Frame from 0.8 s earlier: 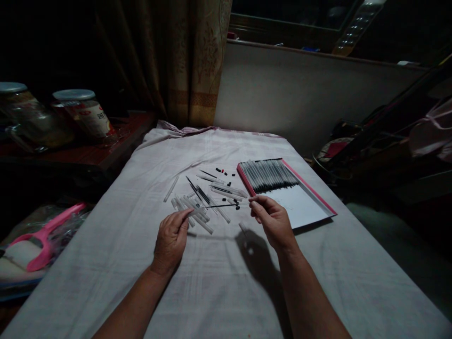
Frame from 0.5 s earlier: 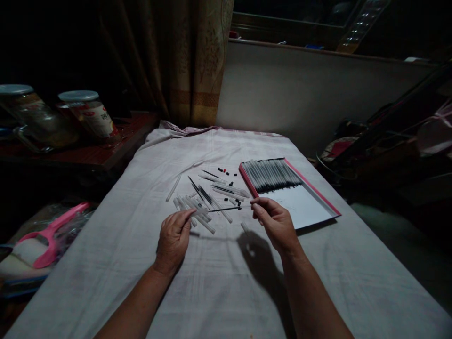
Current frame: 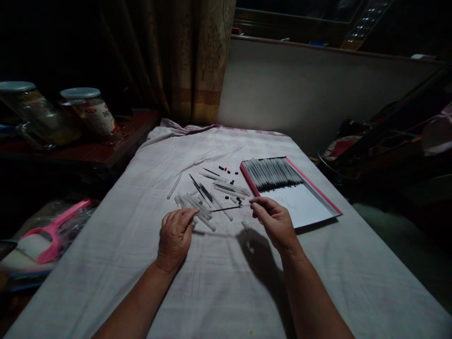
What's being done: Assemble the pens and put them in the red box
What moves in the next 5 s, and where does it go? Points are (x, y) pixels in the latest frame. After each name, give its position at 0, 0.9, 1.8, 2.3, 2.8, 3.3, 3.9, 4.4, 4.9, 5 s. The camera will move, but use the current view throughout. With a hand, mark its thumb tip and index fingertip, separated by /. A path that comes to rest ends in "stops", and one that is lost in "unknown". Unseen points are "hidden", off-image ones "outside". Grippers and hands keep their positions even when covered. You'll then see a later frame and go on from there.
translucent pen barrel: (197, 214) (203, 219) (209, 222) (211, 225) (211, 224) (212, 224) (214, 225) (218, 231) (242, 225) (246, 223)
small black end plug: (241, 206) (241, 206) (225, 220) (226, 224) (227, 221) (228, 223) (229, 224) hidden hidden hidden
left hand: (190, 220)/(198, 211) (198, 224)/(205, 216) (202, 228)/(209, 219) (204, 230)/(211, 222) (204, 229)/(210, 222) (204, 229)/(210, 223) (205, 231)/(211, 224) (210, 236)/(217, 229) (233, 231)/(242, 226) (238, 228)/(245, 224)
right hand: (253, 205)/(250, 204) (242, 208)/(239, 206) (227, 221)/(222, 220) (226, 219)/(226, 232) (228, 225)/(224, 223) (230, 226)/(226, 226) (231, 227)/(227, 226) (233, 232)/(232, 239) (257, 224)/(250, 226) (260, 221)/(255, 227)

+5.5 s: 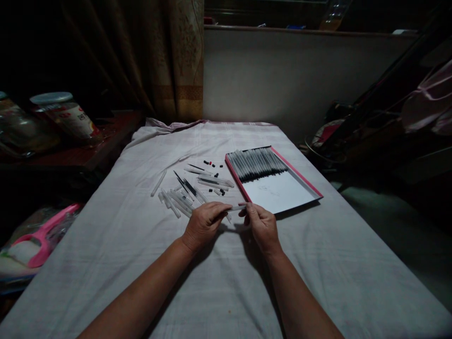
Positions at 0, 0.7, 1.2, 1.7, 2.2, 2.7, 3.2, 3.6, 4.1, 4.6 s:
translucent pen barrel: (234, 207) (250, 202) (241, 210) (220, 225) (217, 229) (261, 168) (254, 165) hidden hidden hidden
clear pen cap: hidden (223, 206) (216, 217) (204, 226) (204, 230) hidden hidden hidden hidden hidden
left hand: (226, 213)/(233, 209) (222, 215)/(224, 212) (212, 222)/(216, 217) (198, 228)/(202, 225) (199, 233)/(203, 230) (195, 221)/(196, 210) (193, 215)/(196, 214) (192, 215)/(196, 215) (193, 216)/(196, 214) (195, 215)/(201, 212)
right hand: (247, 204)/(238, 207) (275, 195)/(267, 200) (260, 200)/(253, 204) (227, 224)/(226, 230) (225, 229)/(225, 238) (257, 169)/(253, 172) (254, 164)/(254, 167) (231, 177)/(229, 177) (224, 189)/(224, 187) (226, 188)/(225, 189)

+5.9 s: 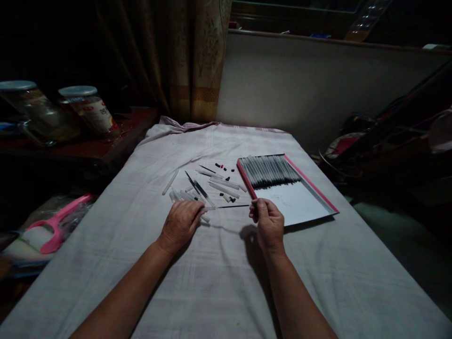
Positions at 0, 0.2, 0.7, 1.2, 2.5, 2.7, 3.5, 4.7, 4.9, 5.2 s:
translucent pen barrel: (200, 210) (205, 213) (200, 214) (204, 216) (208, 218) stops
black ink refill: (233, 206) (220, 211) hidden hidden hidden hidden hidden hidden hidden hidden
small black end plug: (233, 200) (233, 200) (234, 200) (228, 212) (223, 216) (223, 218) (223, 220) hidden hidden hidden
left hand: (204, 212)/(203, 208) (206, 215)/(207, 212) (201, 218)/(203, 211) (205, 220)/(206, 213) (207, 222)/(211, 216) stops
right hand: (258, 198)/(251, 203) (237, 205)/(231, 208) (235, 203)/(234, 199) (229, 212)/(225, 211) (224, 217)/(219, 214) (225, 219)/(219, 215) (224, 219)/(221, 221) (224, 221)/(220, 220) (224, 219)/(221, 225) (223, 219)/(224, 229)

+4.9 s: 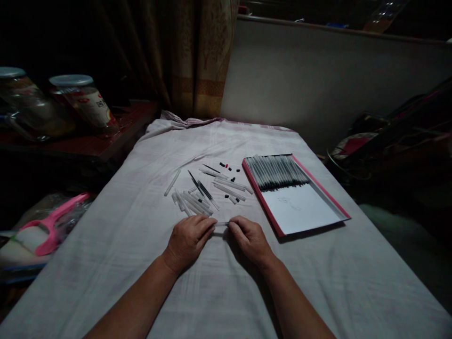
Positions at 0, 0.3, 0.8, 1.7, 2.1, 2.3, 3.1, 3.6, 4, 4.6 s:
translucent pen barrel: (215, 224) (215, 225) (214, 217) (227, 213) (228, 213) (227, 212) (225, 215) (218, 226) (216, 225) (265, 172)
clear pen cap: hidden hidden hidden (181, 201) (194, 210) (202, 209) (198, 213) (203, 221) (202, 219) hidden
left hand: (213, 228)/(216, 224) (213, 229)/(216, 224) (193, 217)/(195, 210) (180, 209)/(184, 201) (200, 211)/(196, 201) (201, 216)/(200, 209) (197, 212)/(190, 209) (205, 221)/(203, 219) (206, 219)/(202, 218) (197, 212)/(196, 205)
right hand: (230, 225)/(227, 230) (230, 224)/(230, 234) (232, 223)/(228, 224) (241, 218)/(239, 217) (245, 217)/(241, 214) (246, 216)/(241, 213) (242, 218)/(239, 216) (231, 232)/(224, 233) (227, 230)/(220, 234) (269, 170)/(266, 174)

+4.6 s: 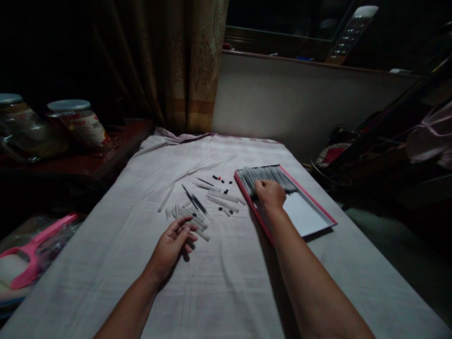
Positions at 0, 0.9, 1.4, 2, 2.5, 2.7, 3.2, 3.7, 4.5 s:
translucent pen barrel: (226, 197) (224, 198) (232, 214) (185, 223) (185, 222) (188, 222) (190, 223) (198, 229) (199, 231)
black ink refill: (199, 203) (199, 203) (199, 203) (201, 206) (210, 201) (222, 209) (227, 211) hidden hidden
left hand: (192, 227)/(191, 219) (193, 228)/(193, 223) (194, 230)/(193, 222) (187, 230)/(188, 222) (185, 231)/(189, 219) (185, 231)/(191, 219) (185, 231)/(192, 221) (193, 237)/(199, 227) (193, 237)/(198, 229)
right hand: (259, 181)/(257, 186) (234, 200)/(233, 201) (241, 208)/(240, 206) (213, 218)/(213, 217) (222, 215)/(220, 214) (237, 210)/(236, 210) (250, 205)/(249, 205) (220, 228)/(215, 216) (233, 217)/(234, 217)

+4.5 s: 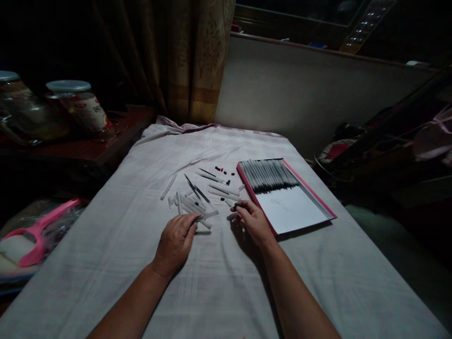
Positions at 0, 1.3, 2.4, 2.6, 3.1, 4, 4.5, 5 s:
translucent pen barrel: (202, 218) (207, 222) (208, 223) (208, 223) (213, 226) (251, 205) (238, 211) (227, 219)
small black end plug: (232, 209) (222, 221) (225, 222) (224, 222) (229, 226) hidden hidden hidden
clear pen cap: hidden hidden hidden hidden hidden (225, 194) (204, 203) (202, 214)
left hand: (195, 224)/(200, 216) (199, 229)/(206, 219) (200, 230)/(206, 221) (200, 230)/(206, 221) (205, 232)/(210, 224) (228, 201)/(226, 204) (209, 203)/(206, 200) (205, 212)/(199, 210)
right hand: (234, 206)/(235, 206) (224, 221)/(221, 224) (227, 225)/(224, 223) (227, 226)/(224, 225) (230, 225)/(232, 234) (268, 211)/(261, 209) (257, 218)/(249, 214) (246, 223)/(238, 221)

